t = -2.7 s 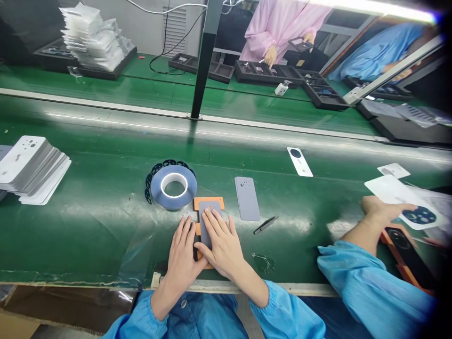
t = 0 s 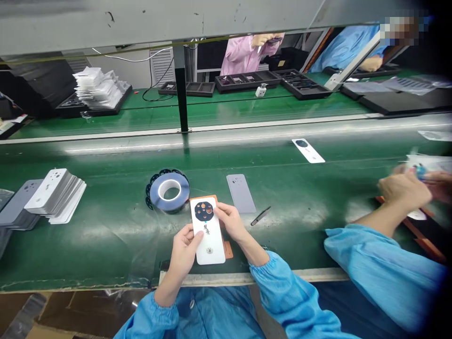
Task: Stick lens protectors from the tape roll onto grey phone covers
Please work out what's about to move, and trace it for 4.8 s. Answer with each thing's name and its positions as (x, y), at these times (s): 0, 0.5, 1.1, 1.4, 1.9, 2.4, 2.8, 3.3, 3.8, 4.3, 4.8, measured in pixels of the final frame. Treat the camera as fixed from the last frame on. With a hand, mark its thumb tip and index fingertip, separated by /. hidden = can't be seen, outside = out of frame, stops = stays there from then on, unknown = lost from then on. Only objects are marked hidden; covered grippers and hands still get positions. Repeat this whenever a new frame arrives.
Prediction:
white phone cover with round black lens patch: (208, 231) (208, 234) (211, 245) (213, 257) (207, 249) (211, 259) (214, 254) (215, 252) (210, 253) (209, 254) (213, 261)
left hand: (205, 231)/(204, 229) (207, 232)/(205, 231) (208, 240)/(209, 241) (205, 240)/(209, 245) (201, 236)/(202, 245) (202, 241)/(206, 248) (206, 245)/(212, 246) (206, 248)/(214, 248) (206, 249)/(209, 259) (205, 250)/(208, 262) (208, 248)/(210, 251)
right hand: (212, 208)/(206, 210) (210, 218)/(208, 225) (216, 227)/(213, 238) (216, 236)/(214, 249) (229, 230)/(223, 221) (225, 236)/(221, 226) (230, 233)/(224, 225) (218, 243)/(210, 236) (217, 244)/(206, 237) (216, 244)/(206, 239) (214, 244)/(204, 240)

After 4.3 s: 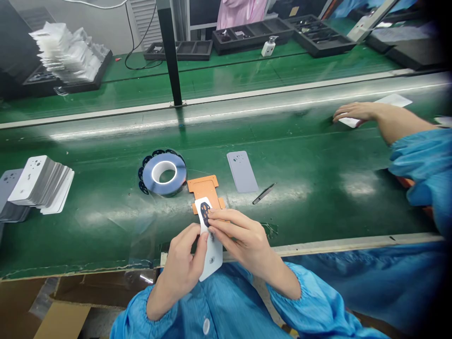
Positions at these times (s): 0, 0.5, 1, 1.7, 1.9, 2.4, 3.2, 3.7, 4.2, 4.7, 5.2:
white phone cover with round black lens patch: (209, 239) (213, 246) (214, 249) (210, 237) (209, 236) (208, 237) (200, 251) (201, 250) (208, 255) stops
black tweezers: (263, 194) (263, 194) (263, 194) (263, 194) (263, 194) (263, 194) (262, 194) (242, 238) (216, 256) (223, 274) (226, 275)
left hand: (205, 235)/(208, 246) (208, 232)/(210, 235) (202, 233)/(208, 246) (206, 244)/(212, 249) (208, 245)/(215, 247) (210, 247)/(216, 247) (195, 224)/(202, 229) (194, 225)/(218, 232) (197, 243)/(209, 231) (199, 258)/(214, 236) (195, 250)/(211, 231)
right hand: (217, 229)/(205, 224) (214, 229)/(203, 226) (212, 237)/(203, 229) (215, 240)/(204, 233) (215, 241)/(203, 235) (213, 239)/(203, 236) (267, 185)/(274, 189) (233, 218)/(240, 223) (201, 255)/(208, 251) (203, 266)/(215, 265) (209, 263)/(219, 264)

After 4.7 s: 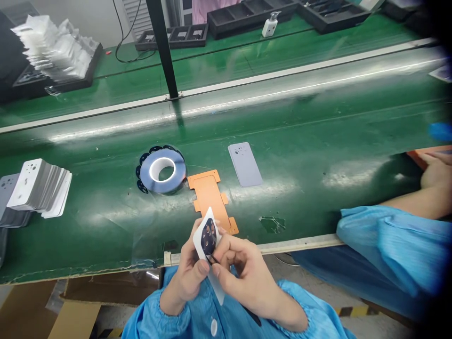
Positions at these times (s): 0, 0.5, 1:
white phone cover with round black lens patch: (210, 252) (209, 253) (211, 243)
black tweezers: (227, 279) (231, 280) (228, 259)
left hand: (201, 261)/(217, 235) (196, 252)/(214, 230) (205, 231)/(213, 227)
right hand: (206, 269)/(219, 267) (212, 266)/(223, 266) (215, 245)/(220, 248)

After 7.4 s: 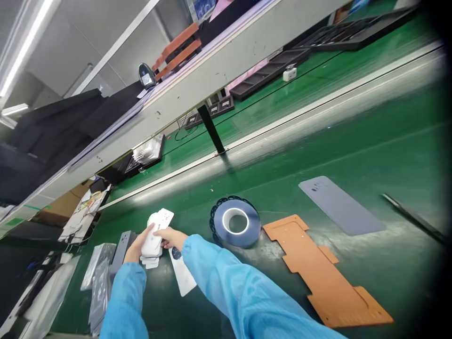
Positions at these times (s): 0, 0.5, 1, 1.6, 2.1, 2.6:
stack of white and grey phone covers: (155, 237) (155, 236) (155, 235) (157, 235) (155, 239) (144, 230)

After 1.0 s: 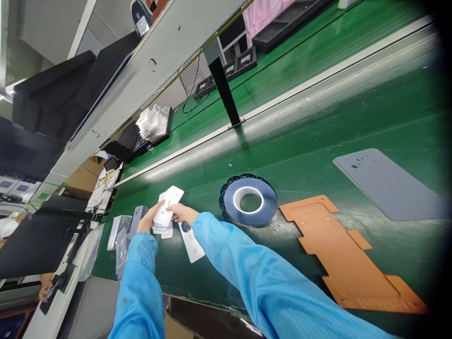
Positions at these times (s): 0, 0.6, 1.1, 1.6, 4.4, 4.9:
stack of white and grey phone covers: (166, 210) (167, 210) (165, 213) (151, 208) hidden hidden
left hand: (165, 201)/(168, 207) (166, 201)/(168, 207) (166, 207)/(165, 210) (148, 210)/(151, 203) unknown

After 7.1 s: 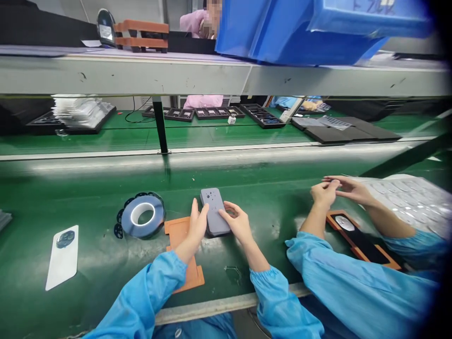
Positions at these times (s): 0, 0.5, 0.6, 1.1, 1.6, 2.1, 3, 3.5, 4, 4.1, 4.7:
grey phone cover: (215, 210) (222, 224) (197, 250) (181, 251) (179, 252) (198, 262) (216, 269) stops
blue tape roll of lens protectors: (142, 215) (142, 215) (142, 215) (142, 215) (142, 215) (142, 215) (139, 226) (138, 231) (140, 230) (140, 226) (135, 212)
round black lens protector: hidden hidden hidden hidden hidden hidden hidden (119, 286) (136, 269) (156, 271) (180, 236)
left hand: (206, 205)/(198, 197) (170, 276)/(170, 262) (175, 286)/(174, 266) (169, 289)/(169, 270) (169, 286)/(170, 265) (136, 271)/(139, 262) (119, 305)/(126, 291) (113, 267)/(132, 272) (130, 249)/(140, 259) (129, 245)/(139, 254) (134, 239)/(129, 243)
right hand: (221, 209)/(223, 203) (224, 227)/(230, 214) (205, 245)/(210, 229) (186, 251)/(186, 235) (184, 252)/(183, 235) (202, 260)/(202, 245) (143, 271)/(138, 263) (128, 279)/(122, 270) (144, 276)/(136, 279) (155, 276)/(148, 277) (187, 236)/(182, 230)

